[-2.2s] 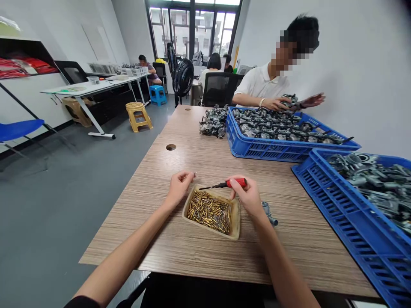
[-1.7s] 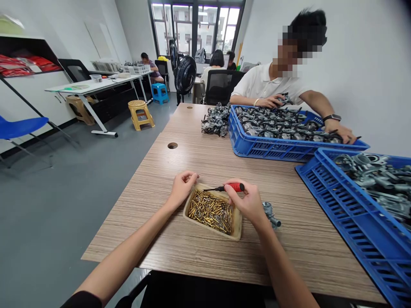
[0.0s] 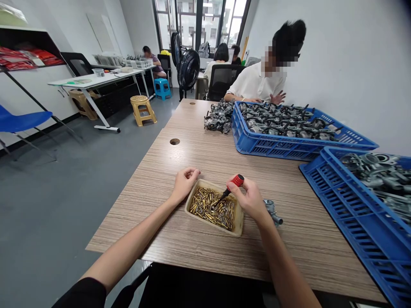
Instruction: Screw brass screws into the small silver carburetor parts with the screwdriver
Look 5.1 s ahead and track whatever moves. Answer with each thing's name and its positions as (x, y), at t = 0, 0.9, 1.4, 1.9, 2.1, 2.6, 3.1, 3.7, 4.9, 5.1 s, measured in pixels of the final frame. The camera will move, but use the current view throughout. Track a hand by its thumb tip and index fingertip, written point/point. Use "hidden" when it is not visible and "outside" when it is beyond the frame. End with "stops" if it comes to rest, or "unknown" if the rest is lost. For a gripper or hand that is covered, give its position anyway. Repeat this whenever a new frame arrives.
red-handled screwdriver: (230, 189) (229, 187) (225, 182) (223, 187) (225, 185) (234, 182) (251, 179) (281, 198) (345, 277) (342, 278)
small silver carburetor part: (272, 212) (272, 212) (272, 212) (272, 212) (272, 212) (272, 212) (272, 212) (272, 212) (287, 226) (296, 236)
left hand: (199, 171)/(200, 175) (199, 170)/(200, 175) (199, 170)/(200, 175) (200, 171)/(201, 175) (200, 171)/(201, 176) (200, 171)/(201, 175) (199, 171)/(200, 174) (247, 192)/(247, 196) (301, 214)/(298, 219) (312, 224)/(307, 227)
right hand: (228, 182)/(229, 188) (228, 181)/(228, 187) (229, 181)/(225, 181) (222, 188)/(221, 186) (227, 184)/(225, 184) (236, 177)/(233, 178) (253, 172)/(251, 177) (298, 197)/(283, 194) (365, 257)/(338, 259) (358, 256)/(336, 262)

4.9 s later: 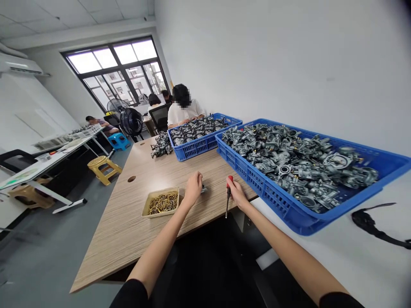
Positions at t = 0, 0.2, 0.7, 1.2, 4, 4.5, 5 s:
red-handled screwdriver: (229, 193) (227, 195) (209, 184) (208, 185) hidden (321, 178) (291, 184)
left hand: (201, 176)/(203, 180) (203, 177)/(206, 181) (222, 258)/(229, 268) unknown
right hand: (226, 179)/(227, 188) (224, 180)/(226, 189) (205, 184)/(209, 181) (205, 185)/(208, 182) unknown

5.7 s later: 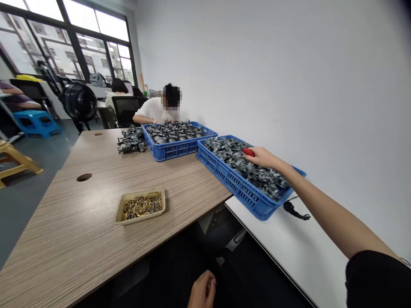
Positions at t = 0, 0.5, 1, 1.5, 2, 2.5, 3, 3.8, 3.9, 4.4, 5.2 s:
red-handled screwdriver: (250, 153) (184, 188) (192, 183) (206, 197) (205, 198) (205, 196) (205, 196) (207, 198) (206, 197) (215, 177) (207, 183)
left hand: (215, 276)/(216, 287) (216, 275)/(216, 281) (199, 255)/(203, 253) (178, 191)/(182, 190) (180, 193)/(183, 193) (181, 189)/(181, 190) (185, 190)/(183, 189) (187, 193)/(181, 189) (187, 193)/(181, 189) (188, 194)/(183, 190) (191, 197)/(188, 191)
right hand: (243, 157)/(251, 159) (186, 192)/(188, 191) (187, 186)/(189, 186) (205, 198)/(204, 198) (205, 198)/(203, 198) (206, 197)/(203, 196) (205, 197)/(203, 196) (203, 198)/(203, 196) (203, 198)/(203, 196) (212, 175)/(212, 176) (209, 184)/(207, 181)

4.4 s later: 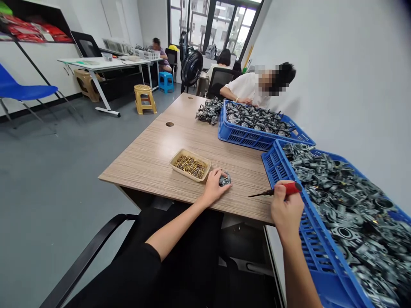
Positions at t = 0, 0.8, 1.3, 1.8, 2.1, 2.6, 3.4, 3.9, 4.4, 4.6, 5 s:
red-handled screwdriver: (276, 191) (259, 189) (257, 190) (258, 191) (260, 192) stops
right hand: (274, 185)/(272, 187) (263, 192)/(260, 187) (263, 197)/(258, 190) (264, 197)/(259, 191) (264, 195)/(262, 190) (264, 189)/(268, 186) stops

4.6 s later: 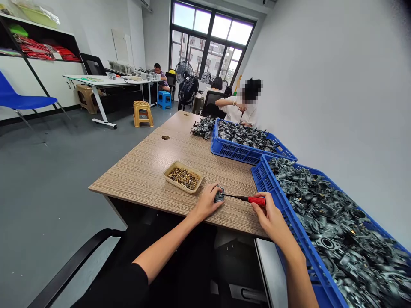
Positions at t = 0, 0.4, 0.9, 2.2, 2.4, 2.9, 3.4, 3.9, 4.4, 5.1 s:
left hand: (222, 203)/(223, 193) (222, 202)/(223, 193) (222, 202)/(223, 193) (221, 210)/(227, 192) (221, 210)/(225, 190) (220, 206)/(219, 187) stops
right hand: (253, 201)/(255, 197) (253, 201)/(255, 199) (253, 201)/(256, 199) (254, 204)/(257, 206) (253, 206)/(254, 202) (251, 203)/(252, 203) (253, 203)/(249, 198) (254, 204)/(247, 200) (253, 205)/(246, 200) (250, 206)/(253, 206)

